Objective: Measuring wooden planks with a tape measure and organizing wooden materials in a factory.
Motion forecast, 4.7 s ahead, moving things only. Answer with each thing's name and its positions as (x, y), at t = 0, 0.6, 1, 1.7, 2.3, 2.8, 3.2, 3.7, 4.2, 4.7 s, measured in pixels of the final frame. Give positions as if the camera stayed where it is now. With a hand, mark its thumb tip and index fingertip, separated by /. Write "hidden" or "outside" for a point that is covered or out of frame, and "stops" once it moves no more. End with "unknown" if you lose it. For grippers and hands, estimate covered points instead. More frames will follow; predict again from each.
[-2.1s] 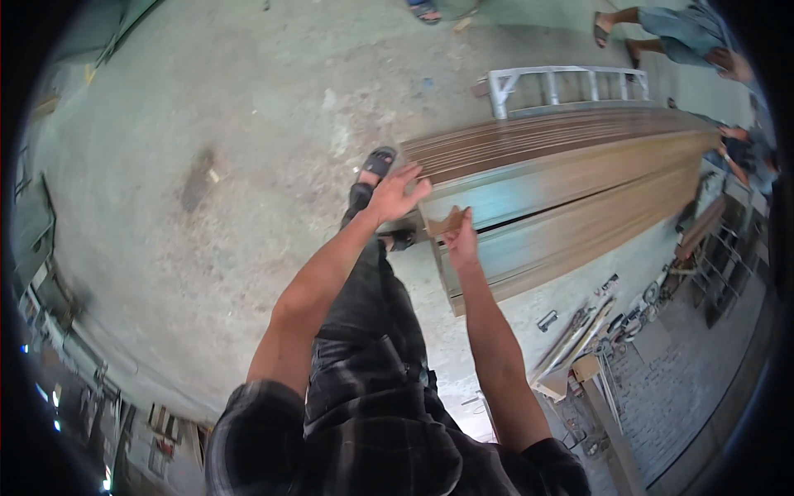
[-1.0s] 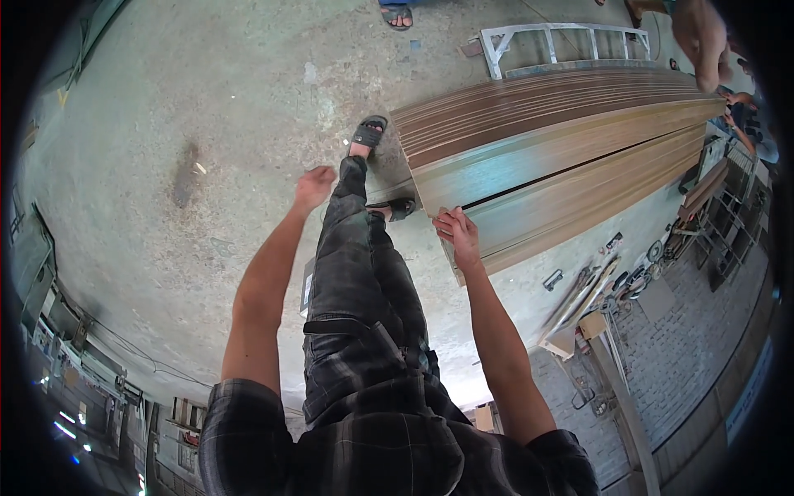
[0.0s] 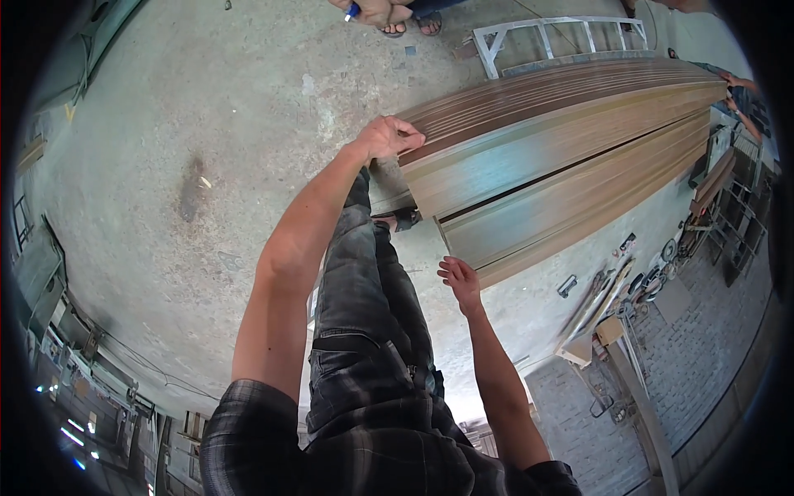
left hand: (422, 141)/(418, 138) (422, 137)/(415, 140) (420, 135)/(428, 133) (410, 135)/(422, 129) (357, 177)/(375, 173) (379, 163)/(402, 160) (372, 167)/(395, 168) (331, 244)/(328, 245) (348, 257)/(343, 256) (345, 256)/(344, 263)
right hand: (449, 267)/(447, 259) (448, 265)/(448, 252) (449, 263)/(446, 255) (463, 237)/(461, 226) (476, 186)/(469, 184) (450, 192)/(443, 189) (453, 207)/(448, 199) (454, 278)/(458, 285) (443, 294)/(445, 288) (453, 286)/(453, 278)

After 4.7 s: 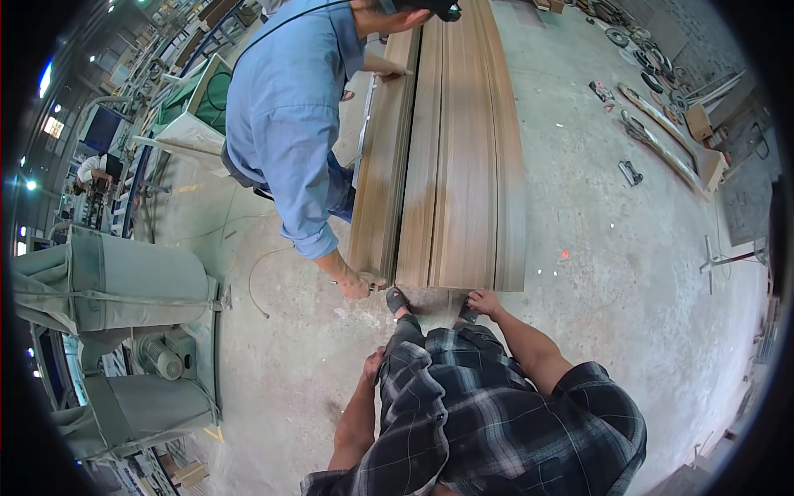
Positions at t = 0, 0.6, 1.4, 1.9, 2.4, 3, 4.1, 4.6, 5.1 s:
left hand: (380, 347)/(391, 354) (379, 346)/(387, 352) (371, 338)/(373, 338) (376, 343)/(381, 345) stops

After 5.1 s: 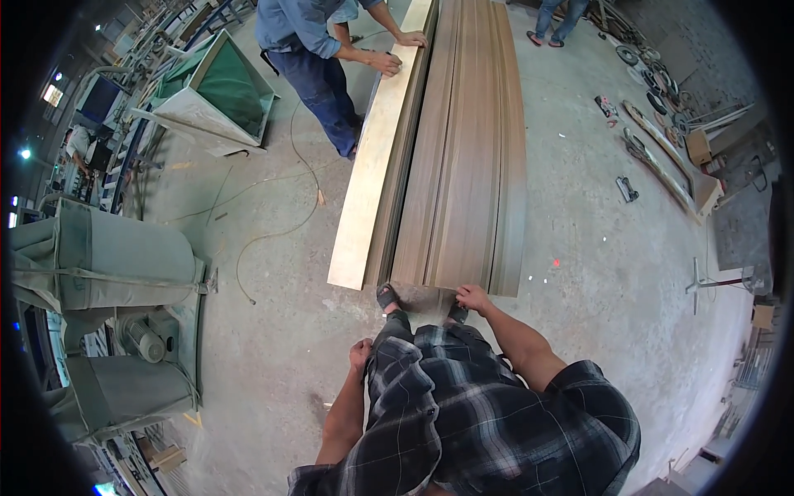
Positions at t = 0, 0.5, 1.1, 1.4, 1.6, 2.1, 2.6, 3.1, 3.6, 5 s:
left hand: (369, 340)/(371, 346) (370, 340)/(372, 346) (370, 339)/(373, 346) (370, 339)/(373, 346) (370, 339)/(372, 346) (370, 339)/(373, 345) (370, 338)/(373, 346) (371, 338)/(375, 344) (366, 333)/(370, 338) (344, 317)/(356, 317)

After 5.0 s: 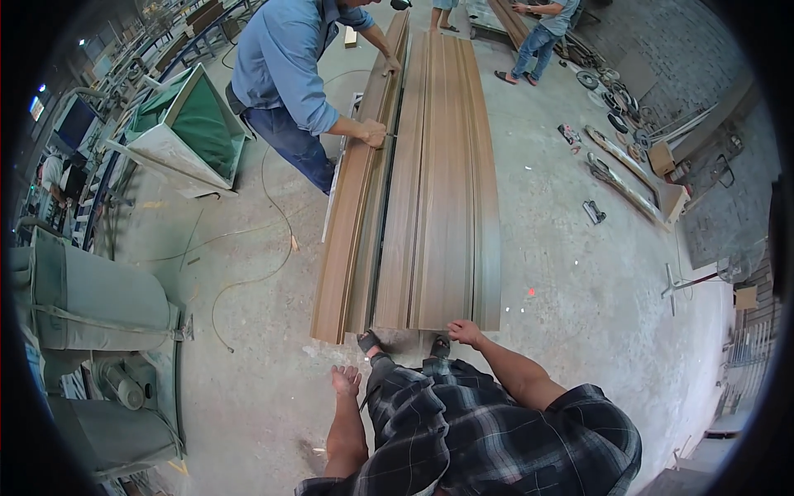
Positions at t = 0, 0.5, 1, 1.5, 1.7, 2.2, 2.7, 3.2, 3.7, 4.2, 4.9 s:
long wood-grain plank: (357, 167) (357, 167) (357, 167) (357, 167) (357, 167) (350, 176) (268, 189) hidden hidden hidden hidden
left hand: (332, 366)/(343, 365) (339, 356)/(345, 358) (336, 346)/(342, 349) (329, 336)/(331, 336) (329, 336)/(333, 337) (315, 335)/(322, 337) (254, 327)/(253, 322) (326, 354)/(330, 352) (342, 330)/(334, 324) (338, 328)/(331, 321) (345, 318)/(333, 306)
right hand: (449, 332)/(448, 326) (455, 333)/(456, 331) (454, 331)/(456, 332) (461, 333)/(461, 330) (461, 330)/(462, 331) (459, 330)/(459, 329) (458, 332)/(459, 331) (453, 338)/(453, 335) (401, 330)/(401, 325) (362, 322)/(367, 306) (372, 330)/(370, 312)

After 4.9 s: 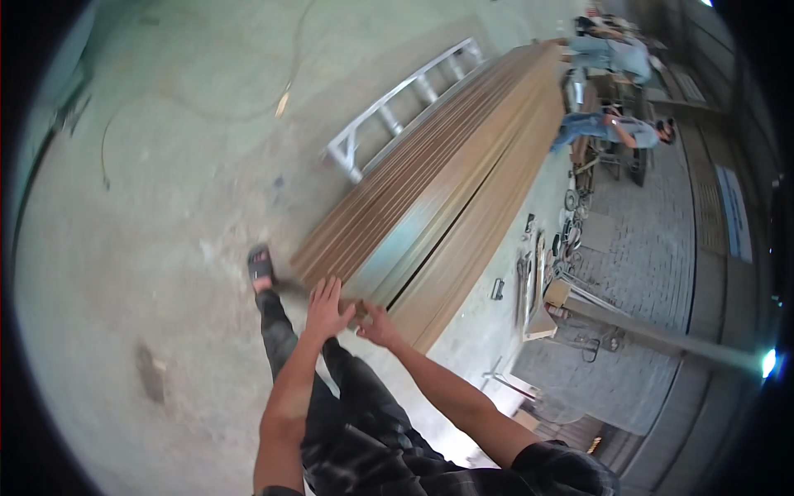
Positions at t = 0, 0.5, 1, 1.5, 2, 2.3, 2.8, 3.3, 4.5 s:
left hand: (351, 307)/(338, 279) (346, 304)/(340, 279) (241, 339)/(230, 336) (255, 353)/(253, 350) (252, 356)/(250, 351) (253, 362)/(251, 360) (255, 370)/(253, 368) (254, 378)/(253, 377) (136, 325)/(140, 330)
right hand: (359, 326)/(363, 302) (348, 315)/(357, 292) (352, 310)/(352, 291) (374, 328)/(372, 322) (373, 327)/(371, 324) (373, 335)/(372, 337) (373, 340)/(370, 340) (368, 351)/(365, 346) (336, 291)/(375, 290)

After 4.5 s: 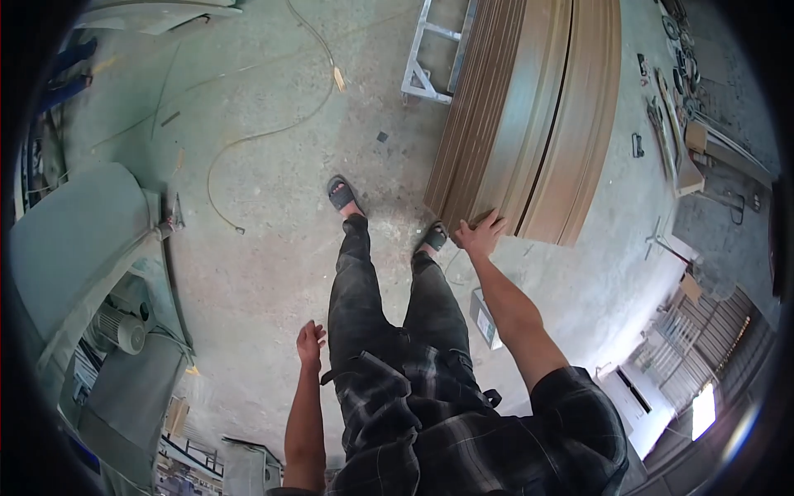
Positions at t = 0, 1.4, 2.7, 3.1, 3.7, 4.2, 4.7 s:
left hand: (313, 323)/(318, 323) outside/(289, 1) unknown
right hand: (464, 223)/(499, 210) outside unknown

